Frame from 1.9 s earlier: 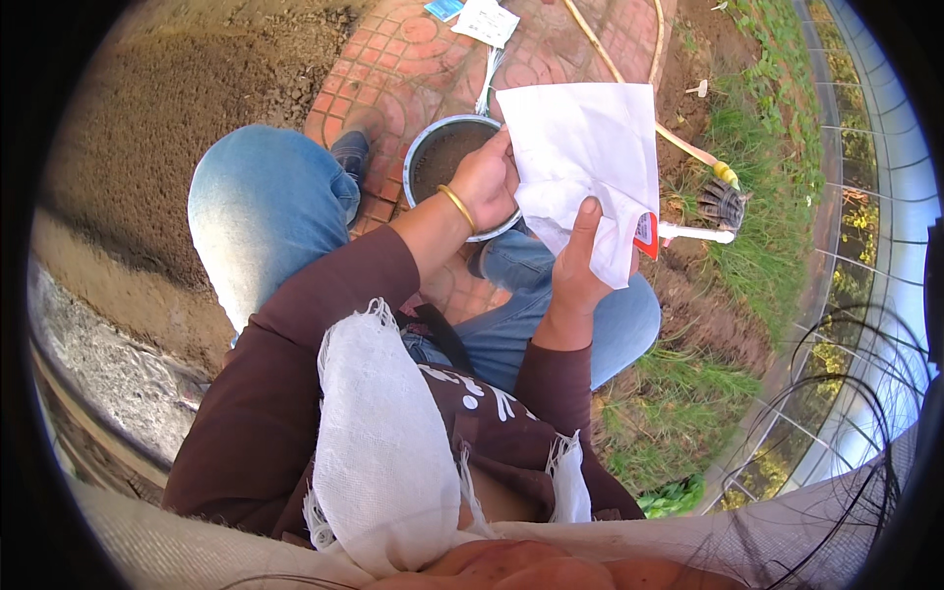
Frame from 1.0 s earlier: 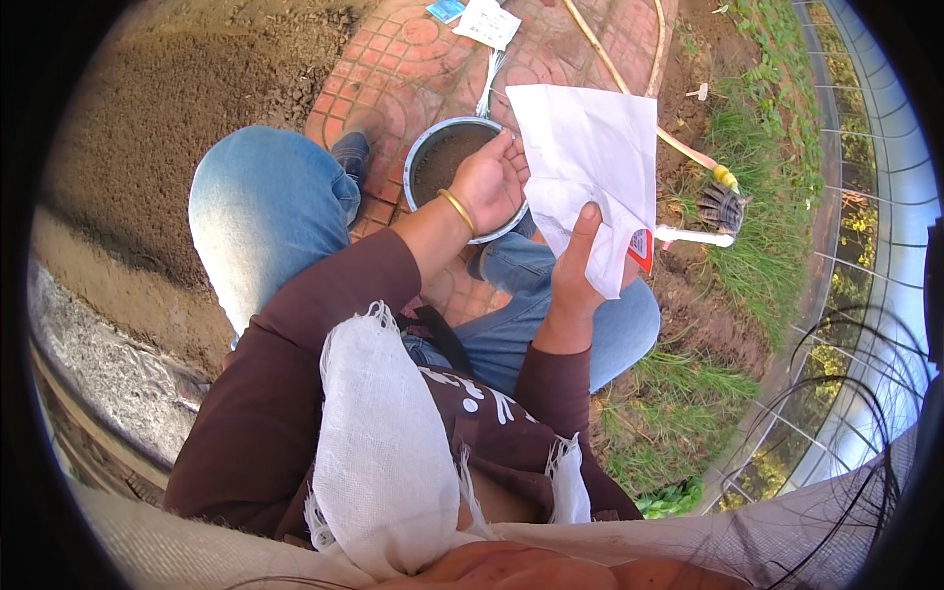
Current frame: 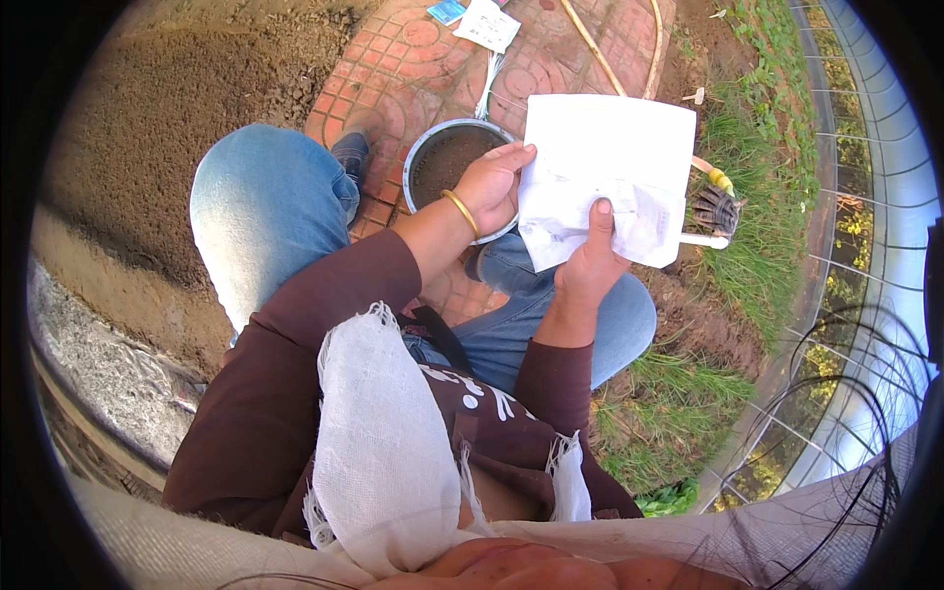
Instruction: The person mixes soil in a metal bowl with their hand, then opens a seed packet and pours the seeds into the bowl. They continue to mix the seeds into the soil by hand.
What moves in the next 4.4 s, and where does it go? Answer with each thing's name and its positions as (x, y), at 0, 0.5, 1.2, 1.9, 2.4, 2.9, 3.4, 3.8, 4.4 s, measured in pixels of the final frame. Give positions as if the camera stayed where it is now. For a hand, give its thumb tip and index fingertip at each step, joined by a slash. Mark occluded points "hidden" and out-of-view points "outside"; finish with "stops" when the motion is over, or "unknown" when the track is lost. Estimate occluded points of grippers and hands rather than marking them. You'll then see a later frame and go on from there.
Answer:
left hand: (535, 146)/(553, 147) (531, 143)/(551, 145) (513, 133)/(541, 134) (513, 134)/(540, 135) (512, 134)/(539, 134) (514, 133)/(540, 133) (511, 136)/(513, 147) (507, 121)/(536, 126) (502, 120)/(533, 121)
right hand: (601, 202)/(635, 185) (622, 208)/(642, 185) (633, 212)/(633, 194) (624, 213)/(647, 196) (625, 213)/(643, 196) (638, 214)/(637, 196) (630, 207)/(617, 181) (637, 211)/(644, 193) (638, 223)/(666, 204)

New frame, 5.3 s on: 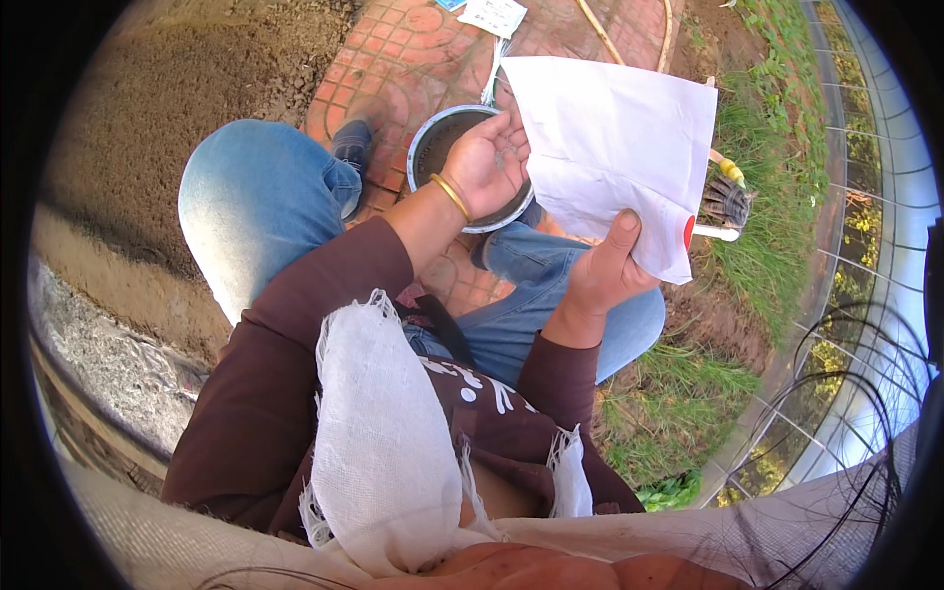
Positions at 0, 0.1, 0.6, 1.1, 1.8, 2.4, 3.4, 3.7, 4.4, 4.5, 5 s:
white sheet of paper: (617, 156) (620, 158) (609, 152) (632, 156) (624, 155) (635, 152) (566, 176) (563, 174) (564, 164) stops
red and white seed packet: (689, 232) (694, 236) (686, 208) hidden hidden hidden hidden hidden hidden hidden hidden
left hand: (508, 111)/(540, 111) (509, 111)/(541, 111) (511, 115)/(542, 115) (510, 115)/(545, 118) (512, 116)/(545, 120) (513, 116)/(527, 134) (539, 184)/(553, 164) (545, 189)/(562, 171) (557, 188)/(575, 175) (557, 190)/(576, 176) (554, 197)/(572, 190)
right hand: (635, 212)/(652, 192) (639, 211)/(653, 192) (638, 205)/(655, 186) (653, 215)/(677, 194) (650, 202)/(642, 179) (653, 201)/(643, 171) (627, 209)/(652, 203) (574, 195)/(592, 167) (572, 188)/(583, 178) (570, 186)/(583, 177) (576, 179)/(581, 182)

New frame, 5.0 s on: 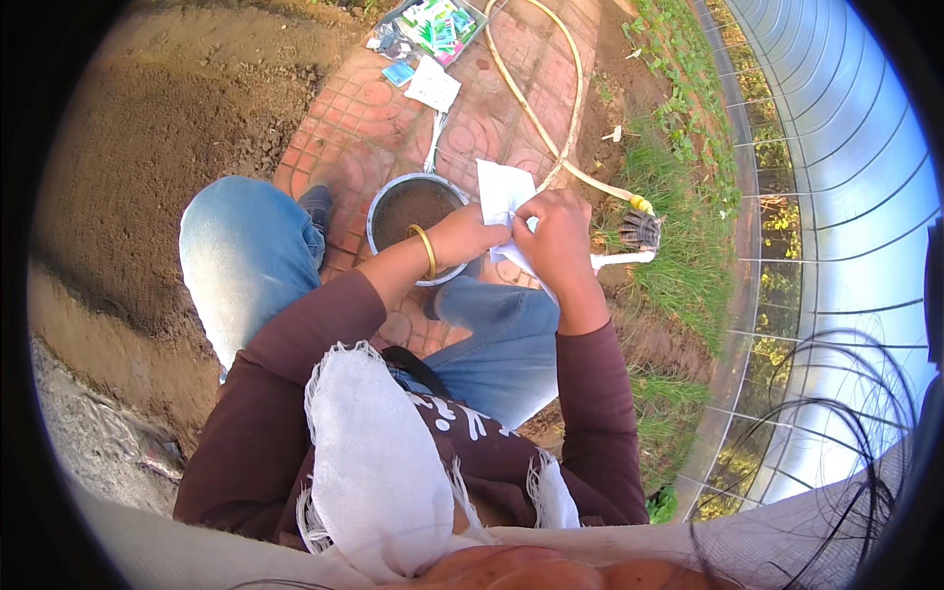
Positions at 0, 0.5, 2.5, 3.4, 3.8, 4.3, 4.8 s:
left hand: (504, 238)/(516, 232) (507, 233)/(513, 232) (468, 211)/(470, 204) (482, 198)/(480, 199) (481, 198)/(480, 198) (482, 208)/(485, 212) (479, 204)/(483, 204)
right hand: (520, 222)/(524, 223) (533, 213)/(536, 207) (552, 204)/(539, 194) (573, 190)/(564, 183) (575, 189)/(565, 182) (575, 194)/(567, 184) (561, 202)/(548, 191)

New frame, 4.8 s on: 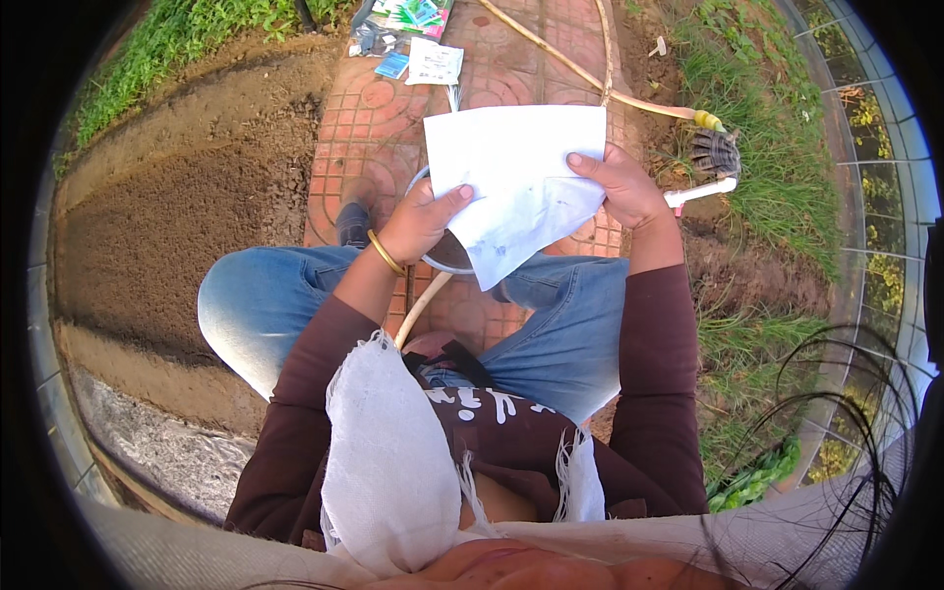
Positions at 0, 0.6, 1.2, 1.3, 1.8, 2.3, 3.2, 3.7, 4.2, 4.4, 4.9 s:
white sheet of paper: (515, 183) (509, 159) (509, 144) (511, 142) (506, 141) (512, 139) (534, 144) (559, 131) (578, 113) stops
left hand: (470, 187)/(484, 182) (466, 175)/(477, 167) (468, 165)/(481, 157) (472, 168)/(484, 161) (471, 168)/(480, 158) (470, 167)/(482, 160) (489, 172)/(507, 169) (442, 150)/(493, 158) (427, 144)/(485, 127) stops
right hand: (573, 152)/(560, 141) (584, 134)/(575, 122) (592, 132)/(582, 121) (589, 131)/(582, 123) (598, 117)/(584, 109) (580, 136)/(570, 114) (575, 141)/(574, 121) (605, 132)/(601, 115) (627, 125)/(607, 114) (633, 123)/(613, 112) (631, 120)/(610, 106)

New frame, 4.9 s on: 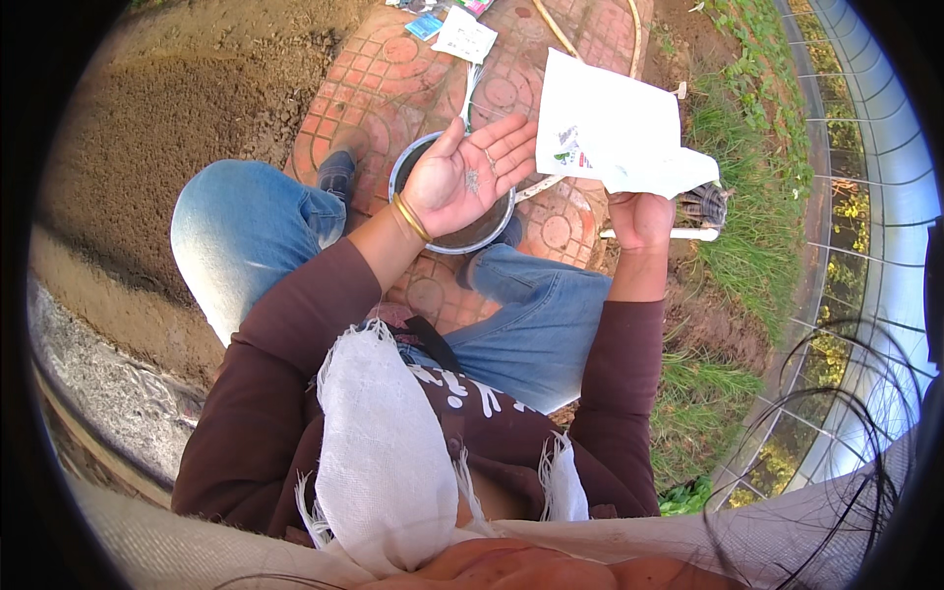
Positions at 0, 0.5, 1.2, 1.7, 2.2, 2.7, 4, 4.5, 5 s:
white sheet of paper: (614, 130) (639, 139) (602, 208) (568, 177) (584, 184) (591, 189) (594, 187) (604, 188) (620, 180)
red and white seed packet: hidden (627, 178) hidden hidden hidden hidden hidden hidden (604, 220)
left hand: (463, 112)/(528, 116) (462, 116)/(523, 120) (452, 119)/(515, 130) (457, 132)/(511, 139) (467, 140)/(519, 145) (477, 150)/(523, 159) (476, 152)/(526, 163) (476, 152)/(529, 164) (468, 145)/(530, 150)
right hand: (656, 156)/(640, 137) (668, 156)/(652, 144) (624, 217)/(604, 187) (601, 199)/(607, 180) (612, 221)/(631, 195) (616, 225)/(631, 198) (604, 222)/(640, 196) (618, 225)/(645, 199) (640, 201)/(627, 186)

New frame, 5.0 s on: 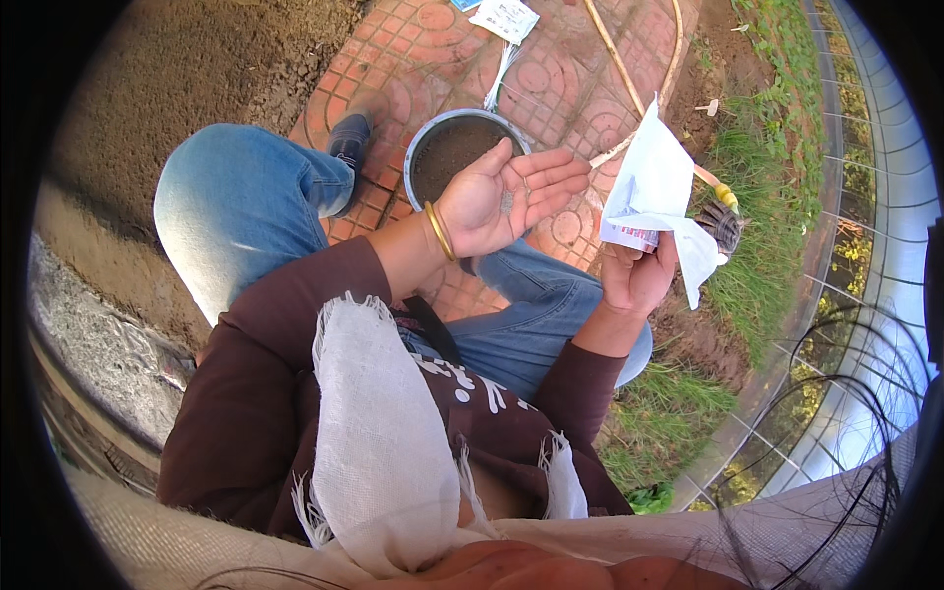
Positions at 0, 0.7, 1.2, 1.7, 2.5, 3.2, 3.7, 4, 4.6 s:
white sheet of paper: (655, 199) (651, 206) (653, 246) (529, 241) (571, 244) (563, 185) (567, 176) (559, 175) (558, 182)
red and white seed packet: (631, 236) (624, 242) (616, 229) (609, 216) hidden hidden hidden hidden hidden
left hand: (508, 135)/(573, 153) (516, 140)/(574, 165) (525, 167)/(527, 196) (532, 179)/(537, 201) (528, 204)/(532, 219) (521, 152)/(529, 168) (523, 143)/(530, 158) (511, 142)/(517, 154) (518, 168)/(523, 167)
right hand: (670, 224)/(661, 207) (677, 230)/(665, 213) (679, 261)/(674, 218) (582, 214)/(562, 212) (608, 216)/(582, 210) (596, 231)/(596, 211) (596, 226)/(593, 205) (590, 221)/(581, 205) (602, 224)/(593, 205)

